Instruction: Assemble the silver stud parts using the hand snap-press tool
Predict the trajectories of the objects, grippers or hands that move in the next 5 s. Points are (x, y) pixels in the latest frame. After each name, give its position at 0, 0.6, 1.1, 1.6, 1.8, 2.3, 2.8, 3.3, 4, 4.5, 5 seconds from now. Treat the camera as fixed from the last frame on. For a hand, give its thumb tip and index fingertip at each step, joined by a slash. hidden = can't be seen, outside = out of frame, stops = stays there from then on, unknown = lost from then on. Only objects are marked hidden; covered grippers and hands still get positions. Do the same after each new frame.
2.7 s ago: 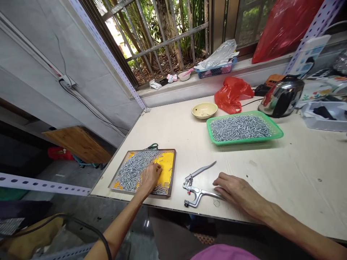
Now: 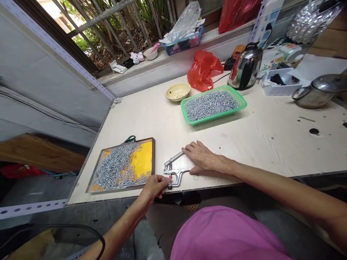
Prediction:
silver hand snap-press tool: (178, 172) (184, 165) (184, 161) (173, 163) (173, 165) (174, 157) (177, 166) (175, 162) (178, 165) stops
small silver stud: (170, 180) hidden hidden hidden hidden hidden (189, 99) hidden hidden hidden hidden
left hand: (175, 178)/(169, 185) (183, 172)/(184, 158) (186, 164)/(184, 159) (189, 170)/(191, 159) (199, 176)/(199, 166) (199, 180)/(198, 166) (140, 152)/(144, 151) (137, 152)/(138, 154) (169, 168)/(166, 173) (173, 169)/(168, 175) (175, 172)/(170, 175)
right hand: (192, 173)/(184, 153) (191, 170)/(187, 161) (190, 160)/(191, 159) (189, 156)/(189, 151) (187, 146)/(188, 145) (164, 172)/(168, 174) (188, 102)/(186, 102) (188, 172)/(189, 167) (192, 165)/(191, 168) stops

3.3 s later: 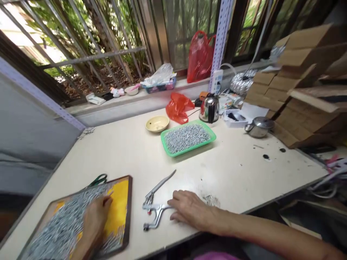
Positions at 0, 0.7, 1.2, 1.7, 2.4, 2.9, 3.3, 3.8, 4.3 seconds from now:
silver hand snap-press tool: (159, 207) (163, 209) (164, 210) (163, 210) (163, 212) (163, 212) (169, 203) (169, 201) (169, 197)
small silver stud: hidden (149, 224) (152, 225) (153, 228) (154, 230) (154, 233) hidden hidden hidden
left hand: (111, 199)/(112, 201) (152, 219)/(148, 227) (157, 220)/(150, 230) (159, 223)/(153, 229) (161, 229)/(154, 235) (158, 229)/(154, 239) (169, 216)/(167, 196) (172, 206)/(170, 200) (172, 209)/(172, 196)
right hand: (174, 222)/(175, 215) (179, 208)/(178, 212) (181, 207)/(180, 212) (180, 206)/(179, 211) (177, 214)/(166, 186) (175, 210)/(172, 195) (177, 216)/(169, 193) (178, 202)/(177, 198) (175, 202)/(174, 190)

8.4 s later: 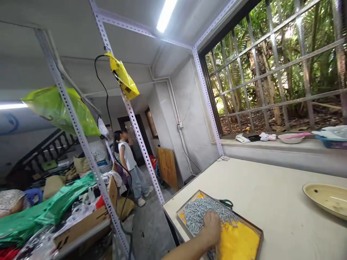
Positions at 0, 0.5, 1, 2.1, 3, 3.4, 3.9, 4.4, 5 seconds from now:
small silver stud: hidden hidden hidden (243, 238) outside outside outside hidden hidden
left hand: (230, 233)/(227, 221) (218, 230)/(221, 225) (257, 237)/(253, 239) (247, 233)/(243, 233) outside outside outside outside outside

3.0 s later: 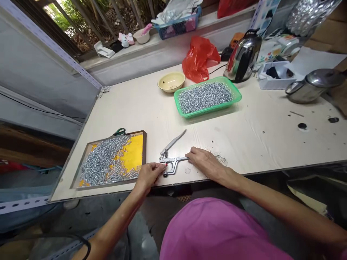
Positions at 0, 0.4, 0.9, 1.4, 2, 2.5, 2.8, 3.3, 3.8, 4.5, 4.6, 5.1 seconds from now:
silver hand snap-press tool: (175, 160) (175, 160) (175, 162) (176, 159) (180, 151) (170, 158) (170, 155) (172, 161) stops
small silver stud: (165, 167) (166, 170) (166, 172) hidden hidden hidden hidden (156, 145) hidden hidden hidden hidden
small silver stud: hidden hidden hidden hidden hidden hidden hidden hidden hidden (131, 155) (127, 157) (120, 164)
left hand: (169, 164)/(164, 172) (170, 167)/(166, 173) (171, 168)/(166, 175) (173, 166)/(170, 159) (182, 154)/(181, 154) (189, 164)/(193, 155) (188, 165)/(194, 160) (125, 145)/(126, 144) (127, 145)/(128, 145) (136, 155)/(136, 156) (133, 158)/(134, 157) (125, 162)/(122, 164)
right hand: (191, 158)/(192, 161) (191, 159)/(191, 160) (189, 164)/(176, 141) (187, 159)/(185, 149) (185, 151)/(185, 153) (186, 136)/(185, 138) (167, 158)/(170, 161) (158, 143)/(157, 145) (173, 128)/(171, 127) (130, 154)/(133, 152) (126, 156)/(128, 157) (121, 164)/(117, 164)

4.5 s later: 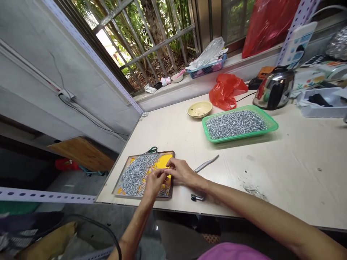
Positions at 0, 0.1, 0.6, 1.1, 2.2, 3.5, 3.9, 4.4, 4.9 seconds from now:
small silver stud: (165, 170) (162, 172) (155, 177) hidden hidden hidden hidden hidden hidden
left hand: (169, 172)/(168, 172) (167, 174)/(166, 173) (159, 176)/(156, 178) (127, 176)/(129, 175) (130, 175)/(132, 176) (132, 176)/(134, 174) (133, 176)/(135, 175) (131, 175)/(133, 175) (129, 176)/(130, 174)
right hand: (165, 169)/(167, 168) (161, 171)/(162, 172) (156, 177)/(153, 177) (133, 183)/(132, 176) (143, 188)/(146, 180) (150, 165)/(146, 167) (155, 176)/(155, 176) (137, 184)/(141, 179) (162, 163)/(160, 166)

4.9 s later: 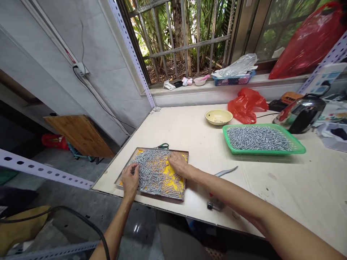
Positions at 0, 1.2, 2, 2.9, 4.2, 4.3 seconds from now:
left hand: (138, 167)/(138, 165) (157, 167)/(159, 162) (165, 165)/(164, 167) (162, 165)/(162, 169) (163, 168)/(163, 165) (166, 168)/(166, 165)
right hand: (174, 161)/(171, 164) (165, 166)/(164, 167) (162, 165)/(164, 164) (163, 166)/(161, 167) (178, 168)/(178, 170) (177, 166)/(178, 168)

